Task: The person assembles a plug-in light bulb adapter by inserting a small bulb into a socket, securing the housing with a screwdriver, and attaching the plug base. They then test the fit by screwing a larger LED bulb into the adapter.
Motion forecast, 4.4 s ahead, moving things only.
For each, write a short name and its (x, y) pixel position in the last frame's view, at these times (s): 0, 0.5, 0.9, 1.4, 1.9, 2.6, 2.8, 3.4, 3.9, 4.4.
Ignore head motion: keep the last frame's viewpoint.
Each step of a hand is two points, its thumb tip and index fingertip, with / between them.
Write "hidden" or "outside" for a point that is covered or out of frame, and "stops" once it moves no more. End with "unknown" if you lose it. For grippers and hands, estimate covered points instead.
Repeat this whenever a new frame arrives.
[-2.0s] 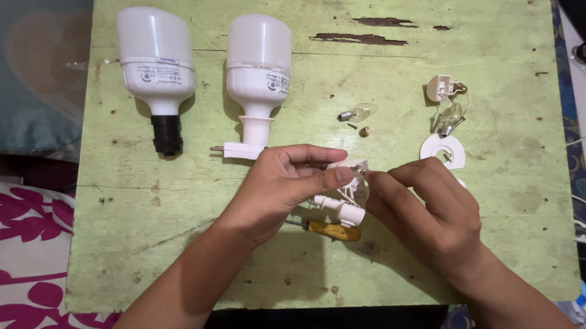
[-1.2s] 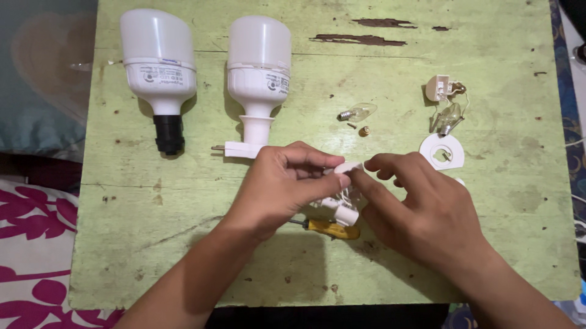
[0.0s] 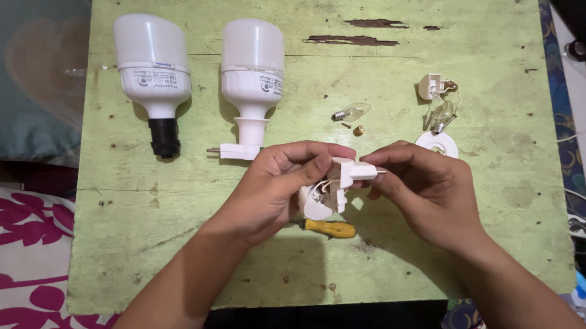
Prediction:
white plug-in bulb socket adapter: (337, 183) (343, 186) (347, 178) (346, 183) (320, 148) (324, 142) (330, 147) (338, 174) (340, 204) (335, 200)
yellow-handled screwdriver: (317, 226) (317, 226) (317, 226) (317, 226) (316, 229) (427, 189) (422, 188) (424, 201) (419, 202) (417, 215)
left hand: (325, 158)/(348, 157) (331, 167)/(348, 160) (331, 162)/(343, 152) (335, 172)/(344, 153) (305, 146)/(309, 120) (308, 144)/(312, 104) (314, 150)/(320, 111) (327, 163)/(334, 140) (330, 190)/(341, 175) (329, 184)/(339, 171)
right hand: (377, 176)/(367, 163) (379, 166)/(372, 149) (371, 167)/(370, 147) (371, 165)/(373, 144) (334, 245)/(336, 221) (437, 194)/(468, 174) (427, 195)/(464, 178) (422, 203)/(439, 194) (411, 219)/(464, 188) (434, 228)/(473, 214)

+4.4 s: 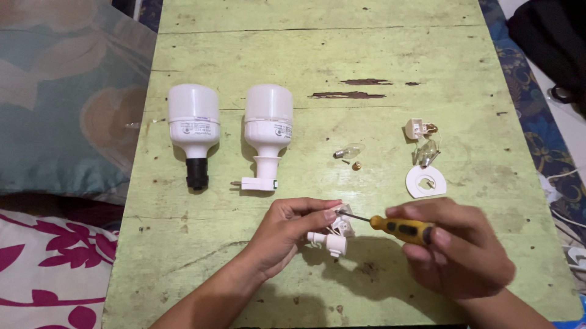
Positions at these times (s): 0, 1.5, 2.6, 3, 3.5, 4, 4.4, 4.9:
white plug-in bulb socket adapter: (337, 229) (336, 224) (331, 218) (330, 219) (330, 216) (327, 215) (330, 216) (325, 213)
yellow-handled screwdriver: (387, 226) (376, 219) (374, 222) (374, 221) (359, 232) (359, 232) (362, 230) (356, 224)
left hand: (330, 214)/(340, 205) (328, 212)/(339, 201) (320, 207)/(334, 194) (320, 207)/(334, 194) (321, 209)/(331, 193) stops
right hand: (407, 240)/(428, 223) (399, 225)/(410, 214) (412, 231)/(427, 220) (401, 236)/(421, 218) (377, 248)/(391, 240) (377, 271)/(381, 241) (376, 269)/(394, 240) (364, 273)/(366, 230)

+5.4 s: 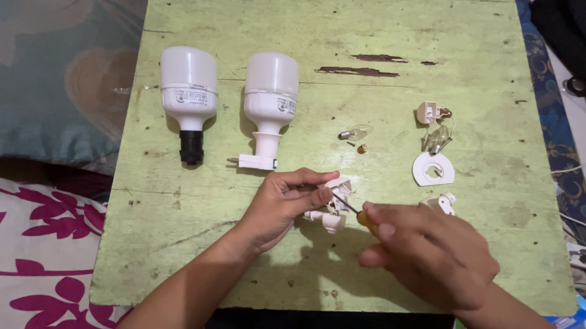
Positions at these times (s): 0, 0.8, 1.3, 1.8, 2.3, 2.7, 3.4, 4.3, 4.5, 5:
white plug-in bulb socket adapter: (334, 204) (333, 202) (332, 198) (331, 199) (332, 199) (331, 202) (330, 200) (319, 180) (320, 178) (331, 180)
yellow-handled screwdriver: (366, 219) (370, 219) (394, 204) (391, 204) (386, 203) (388, 200) (376, 208) (369, 192) (365, 203) (353, 230)
left hand: (327, 194)/(335, 180) (326, 193)/(334, 178) (320, 185)/(332, 173) (321, 188)/(330, 172) (323, 189)/(332, 175) (323, 192)/(332, 176) (324, 191)/(332, 175) (308, 182)/(312, 141) (306, 184)/(313, 142) (320, 188)/(314, 149)
right hand: (359, 245)/(388, 220) (359, 246)/(390, 212) (410, 219)/(433, 193) (385, 224)/(434, 198) (395, 221)/(408, 190) (374, 220)/(415, 192) (402, 223)/(407, 186) (358, 201)/(367, 177) (340, 213)/(345, 187) (350, 224)/(379, 187)

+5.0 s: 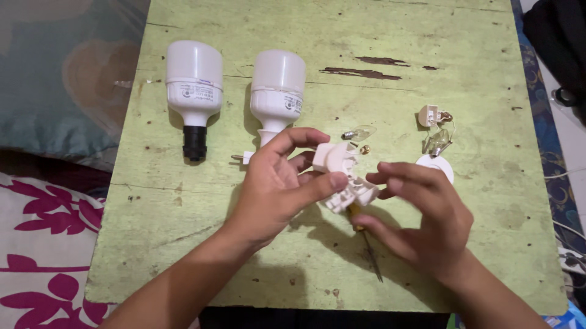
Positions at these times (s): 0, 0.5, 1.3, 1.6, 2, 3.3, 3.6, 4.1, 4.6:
white plug-in bulb socket adapter: (343, 174) (353, 186) (351, 186) (342, 187) (352, 185) (351, 182) (351, 182) (346, 186) (344, 185)
left hand: (334, 182)/(327, 142) (347, 203)/(351, 158) (351, 214)/(352, 170) (345, 202)/(347, 168) (351, 215)/(354, 161) (348, 206)/(349, 159) stops
right hand: (360, 218)/(395, 181) (363, 200)/(384, 173) (366, 205)/(373, 168) (361, 215)/(367, 175) (375, 200)/(376, 171) (386, 202)/(382, 172) (377, 202)/(380, 171) (367, 206)/(366, 177) (363, 208)/(364, 178)

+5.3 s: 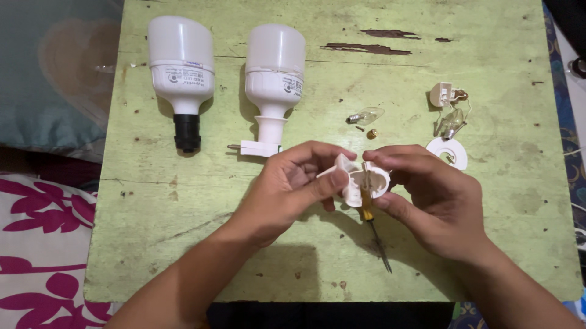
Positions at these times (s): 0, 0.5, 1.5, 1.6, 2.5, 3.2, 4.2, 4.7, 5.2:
white plug-in bulb socket adapter: (360, 181) (351, 173) (354, 197) (355, 193) (344, 174) (334, 163) (347, 173) (354, 173) (353, 172)
small brass threaded socket sleeve: (372, 133) (372, 133) (372, 133) (372, 133) (372, 133) (372, 133) (372, 176) (362, 182) (364, 183)
left hand: (343, 179)/(354, 164) (330, 158)/(351, 161) (355, 219)/(367, 171) (354, 215)/(367, 167) (347, 194)/(351, 164) (347, 185)/(335, 135) (349, 188)/(350, 153) (347, 185)/(356, 157) (348, 181)/(354, 157)
right hand: (381, 198)/(378, 162) (370, 191)/(366, 155) (356, 220)/(377, 182) (359, 215)/(377, 179) (366, 196)/(366, 167) (407, 135)/(413, 113) (382, 178)/(392, 162) (372, 184)/(385, 171) (382, 189)/(388, 173)

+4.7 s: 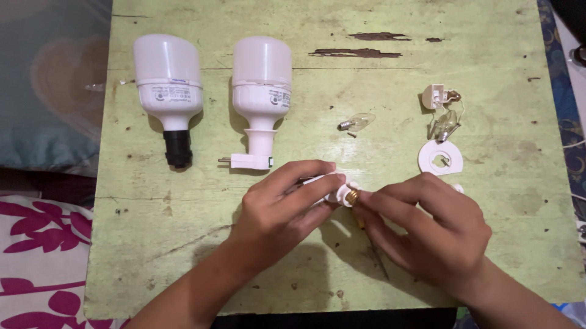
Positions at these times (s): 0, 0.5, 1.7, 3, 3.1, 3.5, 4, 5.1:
white plug-in bulb socket adapter: (340, 191) (340, 190) (344, 193) (330, 182) (331, 180) (334, 183) (332, 186) (349, 208)
left hand: (335, 202)/(341, 176) (336, 198)/(339, 176) (341, 206)/(344, 177) (336, 197)/(330, 183) (334, 194)/(331, 184) (331, 192)/(338, 187) (336, 198)/(338, 186) (330, 204)/(333, 177)
right hand: (359, 202)/(369, 191) (369, 206)/(373, 192) (360, 217)/(377, 183) (351, 211)/(350, 180) (352, 203)/(348, 177) (358, 202)/(348, 179) (352, 208)/(344, 185) (361, 226)/(370, 181)

